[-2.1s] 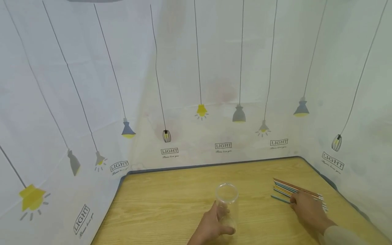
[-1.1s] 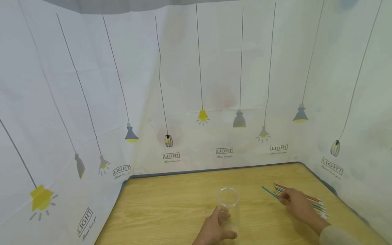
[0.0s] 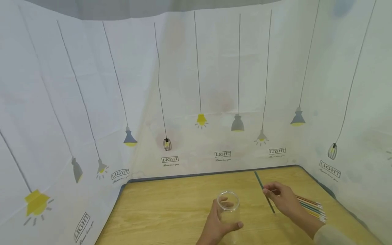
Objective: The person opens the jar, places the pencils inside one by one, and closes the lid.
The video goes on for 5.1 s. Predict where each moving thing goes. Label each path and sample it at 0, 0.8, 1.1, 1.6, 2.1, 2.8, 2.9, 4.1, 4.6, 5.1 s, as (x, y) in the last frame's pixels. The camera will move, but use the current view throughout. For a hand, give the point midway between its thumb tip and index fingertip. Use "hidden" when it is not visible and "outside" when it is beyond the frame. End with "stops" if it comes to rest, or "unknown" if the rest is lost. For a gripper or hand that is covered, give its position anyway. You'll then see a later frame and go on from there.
teal pencil: (265, 192) (259, 191) (256, 183) (247, 174) (239, 169) (229, 184) (232, 212) stops
right hand: (260, 186) (255, 184) (253, 177) (245, 169) (237, 166) (228, 178) (227, 179) (243, 177) (260, 186) (279, 194)

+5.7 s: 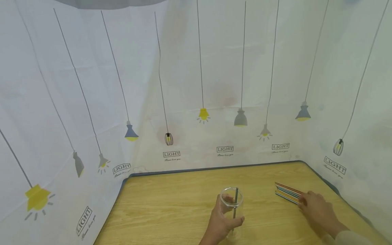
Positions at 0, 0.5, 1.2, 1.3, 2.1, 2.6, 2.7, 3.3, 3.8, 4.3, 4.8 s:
teal pencil: (298, 204) (298, 204) (298, 205) (298, 205) (289, 191) (273, 172) (271, 170) (260, 165) (254, 162) (245, 162) (237, 164)
left hand: (237, 204) (237, 204) (237, 204) (237, 204) (237, 204) (237, 205) (237, 205) (237, 201) (239, 194) stops
right hand: (294, 200) (295, 202) (295, 204) (295, 204) (287, 190) (270, 172) (268, 170) (257, 166) (250, 163) (243, 163) (235, 165)

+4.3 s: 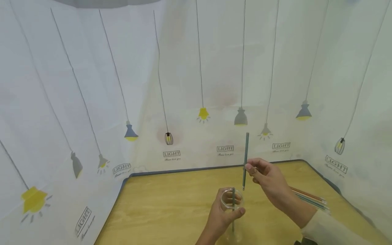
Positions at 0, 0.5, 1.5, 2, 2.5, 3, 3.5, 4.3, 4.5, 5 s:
teal pencil: (246, 162) (238, 164) (237, 177) (228, 212) stops
right hand: (243, 163) (236, 164) (236, 170) (239, 167) (244, 168) (256, 173) (272, 181) (299, 202) stops

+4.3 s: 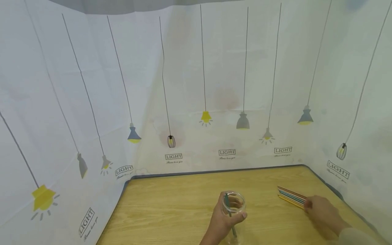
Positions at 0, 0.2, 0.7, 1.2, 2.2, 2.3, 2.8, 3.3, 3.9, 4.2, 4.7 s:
yellow pencil: (302, 207) (302, 207) (303, 207) (303, 208) (293, 188) (289, 182) (272, 168) (259, 161) (244, 160) (238, 164) (229, 183)
right hand: (301, 206) (302, 206) (303, 208) (301, 208) (288, 184) (286, 180) (269, 168) (256, 164) (241, 164) (236, 168) (228, 178)

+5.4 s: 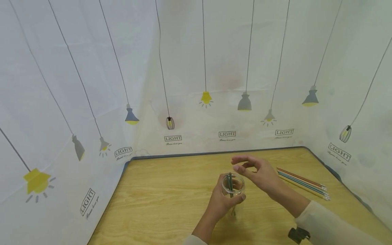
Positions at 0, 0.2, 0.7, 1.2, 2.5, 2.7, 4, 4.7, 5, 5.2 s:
yellow pencil: (301, 187) (301, 187) (301, 187) (301, 187) (301, 187) (301, 187) (301, 185) (275, 162) (269, 160) (263, 158)
right hand: (232, 162) (236, 161) (247, 161) (263, 164) (299, 187) (300, 186) (298, 183) (273, 164) (267, 161) (261, 160)

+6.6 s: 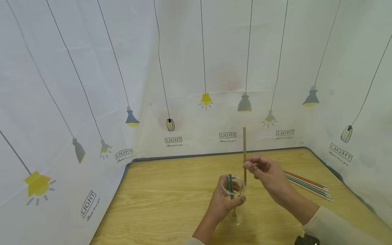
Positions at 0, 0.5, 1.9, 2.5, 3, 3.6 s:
yellow pencil: (244, 157) (242, 157) (242, 159) (233, 199) hidden hidden
right hand: (243, 162) (240, 162) (240, 164) (242, 159) (245, 161) (266, 169)

